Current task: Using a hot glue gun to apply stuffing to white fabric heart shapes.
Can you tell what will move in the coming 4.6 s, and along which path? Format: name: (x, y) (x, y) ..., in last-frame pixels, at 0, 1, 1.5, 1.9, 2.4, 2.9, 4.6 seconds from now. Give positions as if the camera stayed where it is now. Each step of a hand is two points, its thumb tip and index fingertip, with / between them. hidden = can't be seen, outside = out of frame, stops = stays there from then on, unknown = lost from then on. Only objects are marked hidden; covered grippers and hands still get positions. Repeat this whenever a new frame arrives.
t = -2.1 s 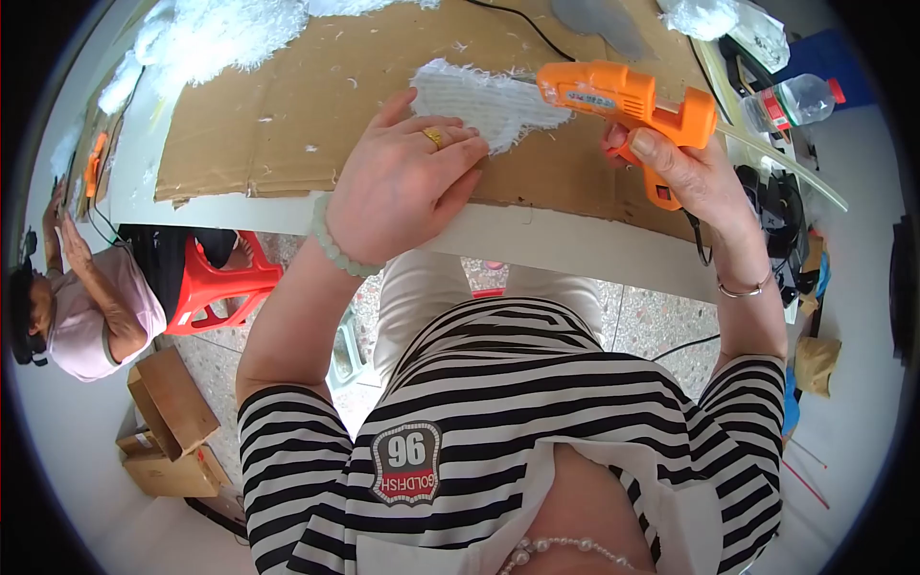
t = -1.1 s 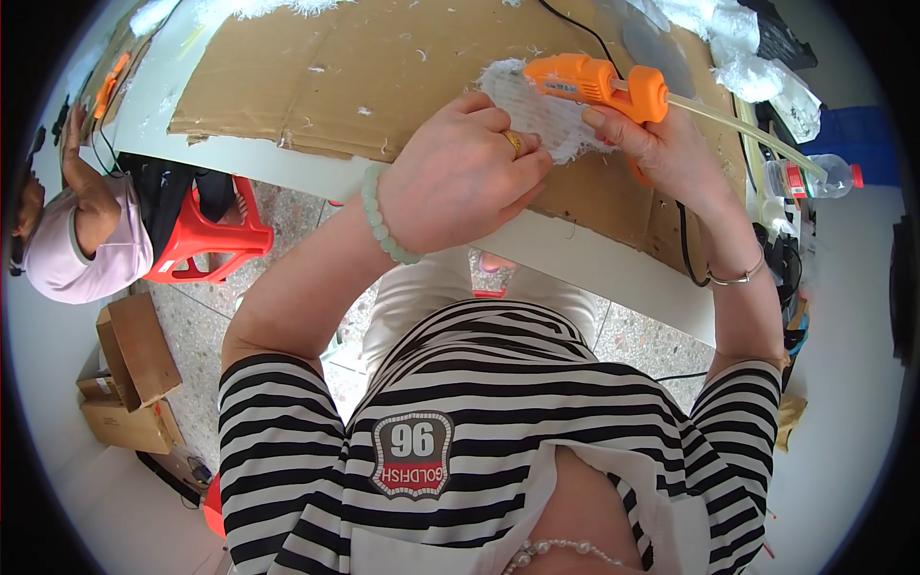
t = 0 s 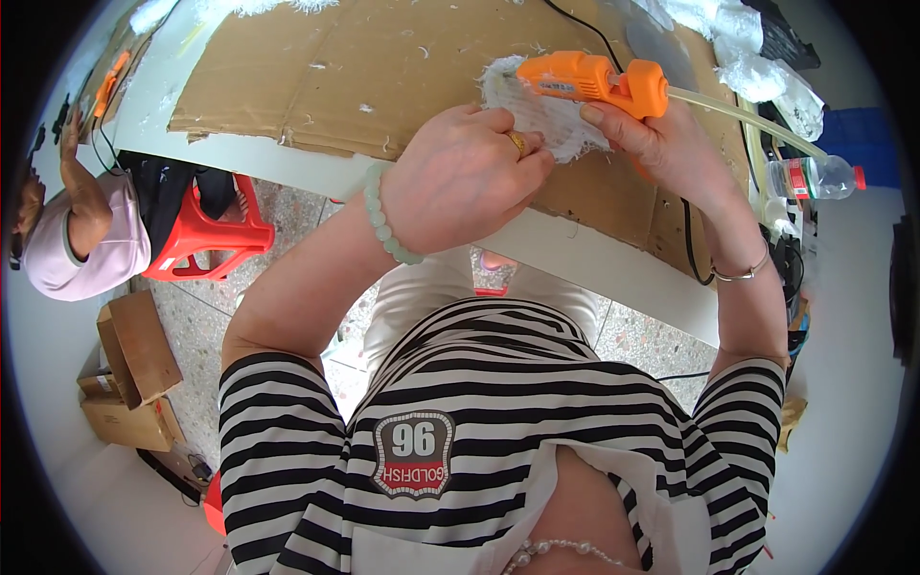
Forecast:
orange hot glue gun: (601, 83) (598, 96) (596, 97) (641, 97) (638, 97) (629, 97) (625, 103)
left hand: (521, 176)/(528, 162) (527, 174)/(530, 162) (516, 170)/(531, 157) (517, 170)/(528, 158) (512, 171)/(531, 154) (432, 49)/(457, 38) (456, 91)/(473, 87)
right hand: (583, 114)/(593, 106) (584, 128)/(596, 125) (581, 133)/(588, 123) (634, 113)/(617, 125) (613, 102)/(590, 94) (597, 106)/(580, 98) (590, 107)/(573, 104)

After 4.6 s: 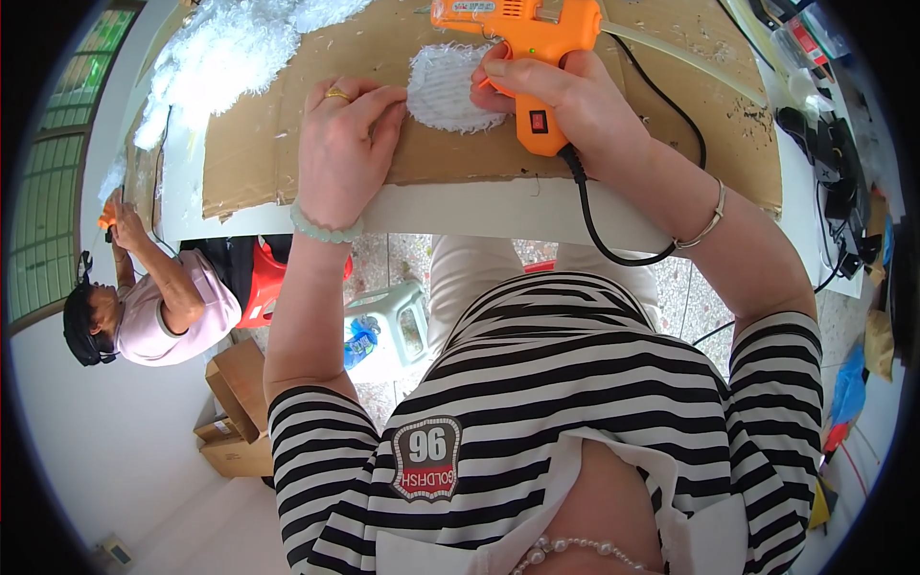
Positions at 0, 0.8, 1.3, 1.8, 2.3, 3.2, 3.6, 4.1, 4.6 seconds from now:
orange hot glue gun: (532, 34) (609, 14) (535, 68) (523, 68) (514, 68) (545, 77) (538, 76) (579, 74) (647, 57)
left hand: (387, 106)/(398, 95) (373, 108)/(378, 98) (366, 74)/(370, 54) (386, 106)/(419, 89) (392, 86)/(432, 66) (393, 86)/(436, 71) (400, 96)/(432, 76) (403, 99)/(435, 74) (428, 89)/(436, 70)
right hand: (491, 61)/(486, 64) (604, 52)/(572, 51) (529, 108)/(520, 92) (513, 107)/(509, 96) (501, 103)/(507, 102) (532, 114)/(554, 116) (530, 114)/(551, 116) (577, 110)/(590, 114) (649, 82)/(645, 108)

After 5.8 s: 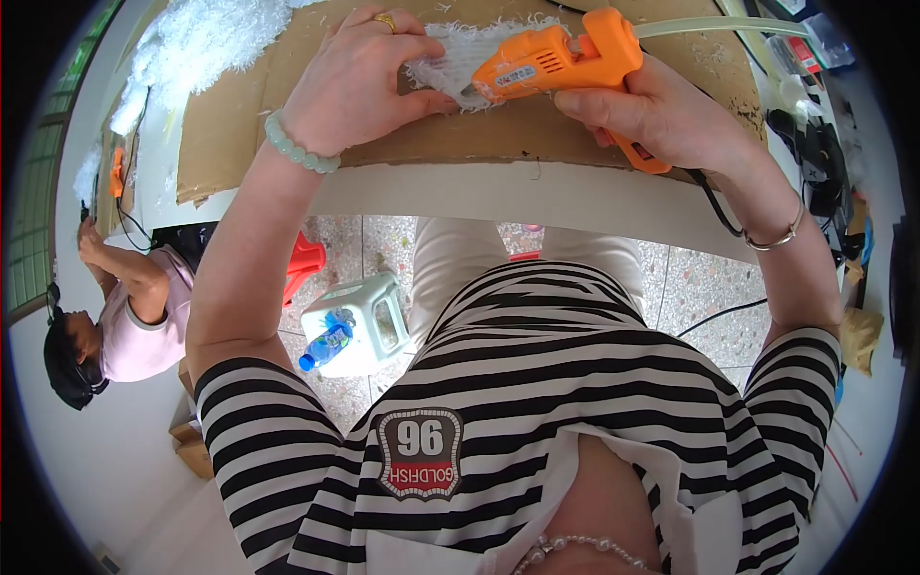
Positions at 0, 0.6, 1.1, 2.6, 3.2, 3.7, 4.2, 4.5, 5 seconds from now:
orange hot glue gun: (568, 68) (575, 69) (600, 64) (623, 56) (605, 54) (605, 65) (604, 67) (675, 14) (618, 8)
white fluffy fabric piece: (474, 57) (475, 59) (483, 58) (480, 57) (482, 56) (484, 55) (485, 54) (489, 53) (503, 53)
left hand: (431, 96)/(438, 49) (434, 95)/(440, 50) (443, 100)/(439, 49) (464, 102)/(432, 58) (458, 101)/(441, 51) (459, 101)/(444, 51) (458, 100)/(442, 51) (453, 97)/(436, 51) (478, 106)/(479, 62)
right hand: (556, 106)/(559, 99) (562, 105)/(571, 110) (588, 100)/(584, 92) (619, 89)/(603, 91) (592, 88)/(594, 87) (592, 103)/(594, 96) (598, 104)/(591, 98) (657, 14)/(628, 33) outside

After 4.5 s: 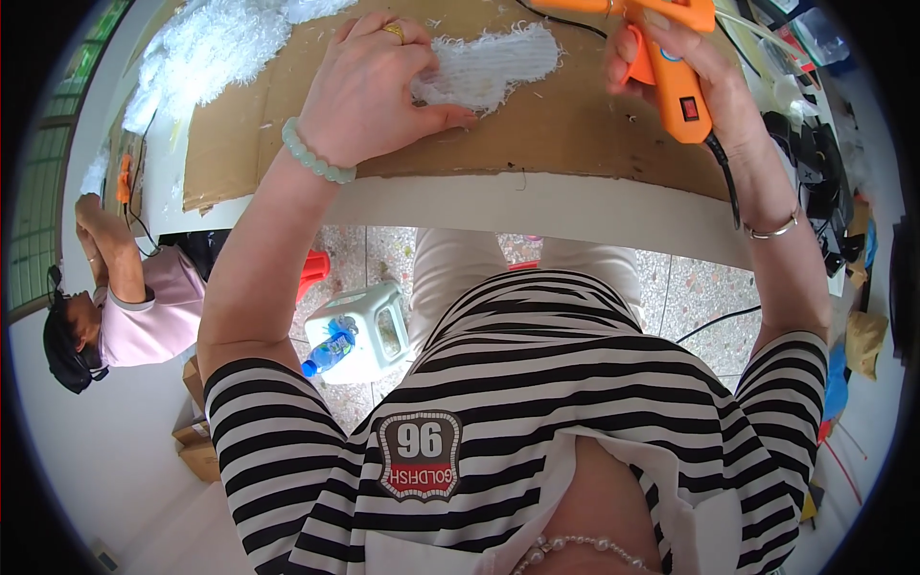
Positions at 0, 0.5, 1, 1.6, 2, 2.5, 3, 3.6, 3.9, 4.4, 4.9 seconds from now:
orange hot glue gun: (661, 20) (606, 17) (584, 27) (581, 30) (580, 29) (581, 27) (584, 12) (576, 1) outside (696, 14) (726, 45)
left hand: (447, 110)/(430, 65) (471, 118)/(469, 76) (443, 80)/(437, 74) (448, 60)/(440, 36) (497, 131)/(494, 99) (481, 164)/(462, 130) (469, 144)/(459, 108) (395, 44)/(408, 21) (397, 59)/(431, 37) (392, 38)/(422, 16) (461, 39)/(489, 34)
right hand: (642, 21)/(616, 42) outside outside outside outside outside outside/(538, 15) (566, 11)/(536, 32) (572, 5)/(544, 23) outside (721, 59)/(682, 53)

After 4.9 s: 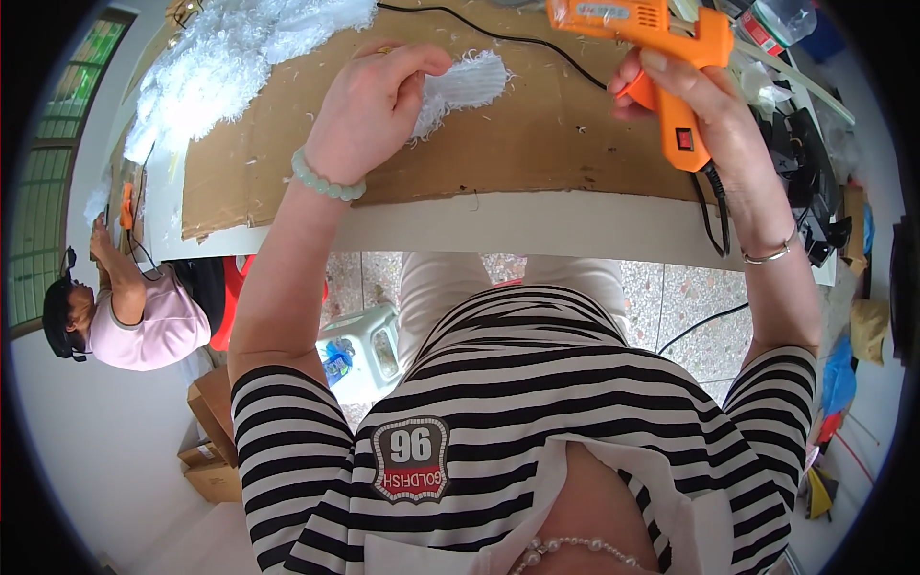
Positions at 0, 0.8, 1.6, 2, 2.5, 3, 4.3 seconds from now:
orange hot glue gun: (661, 40) (585, 59) (589, 64) (589, 72) (573, 77) (543, 78) (716, 53)
left hand: (413, 74)/(438, 67) (421, 83)/(444, 75) (423, 83)/(441, 79) (420, 81)/(448, 74) (419, 81)/(447, 72) (416, 82)/(446, 71) (396, 43)/(390, 31)
right hand: (655, 55)/(620, 57) (570, 83)/(562, 79) (578, 91)/(577, 95) (581, 99)/(583, 110) (570, 107)/(573, 114) (539, 108)/(553, 116) (713, 38)/(680, 51)

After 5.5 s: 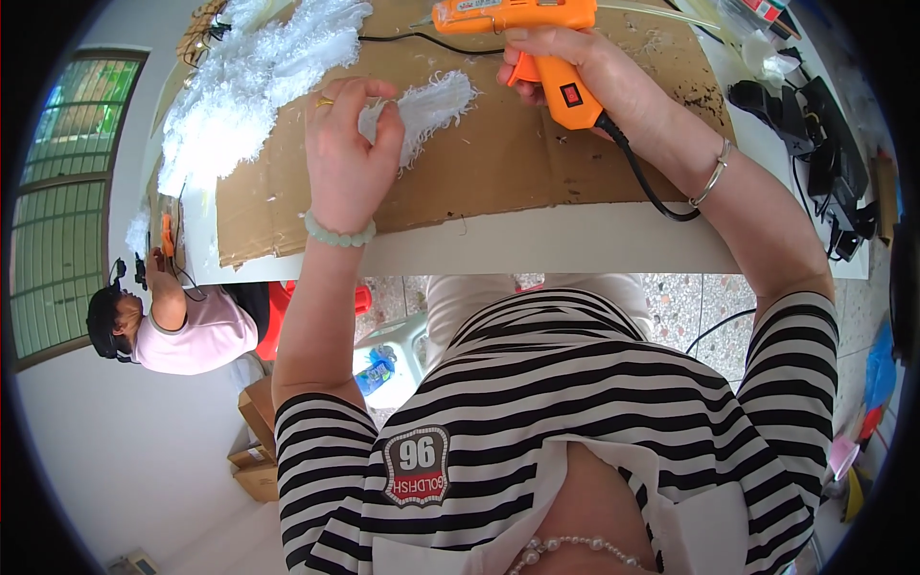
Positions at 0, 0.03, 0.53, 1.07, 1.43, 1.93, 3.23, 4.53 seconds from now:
white fluffy fabric piece: (421, 112) (426, 110) (422, 101) (386, 107) (379, 124) (392, 118) (393, 136) (397, 137)
left hand: (403, 116)/(393, 99) (412, 116)/(404, 97) (426, 103)/(422, 100) (372, 104)/(382, 88) (350, 92)/(343, 89) (419, 104)/(412, 102) (407, 122)/(409, 117) (371, 140)/(402, 120)

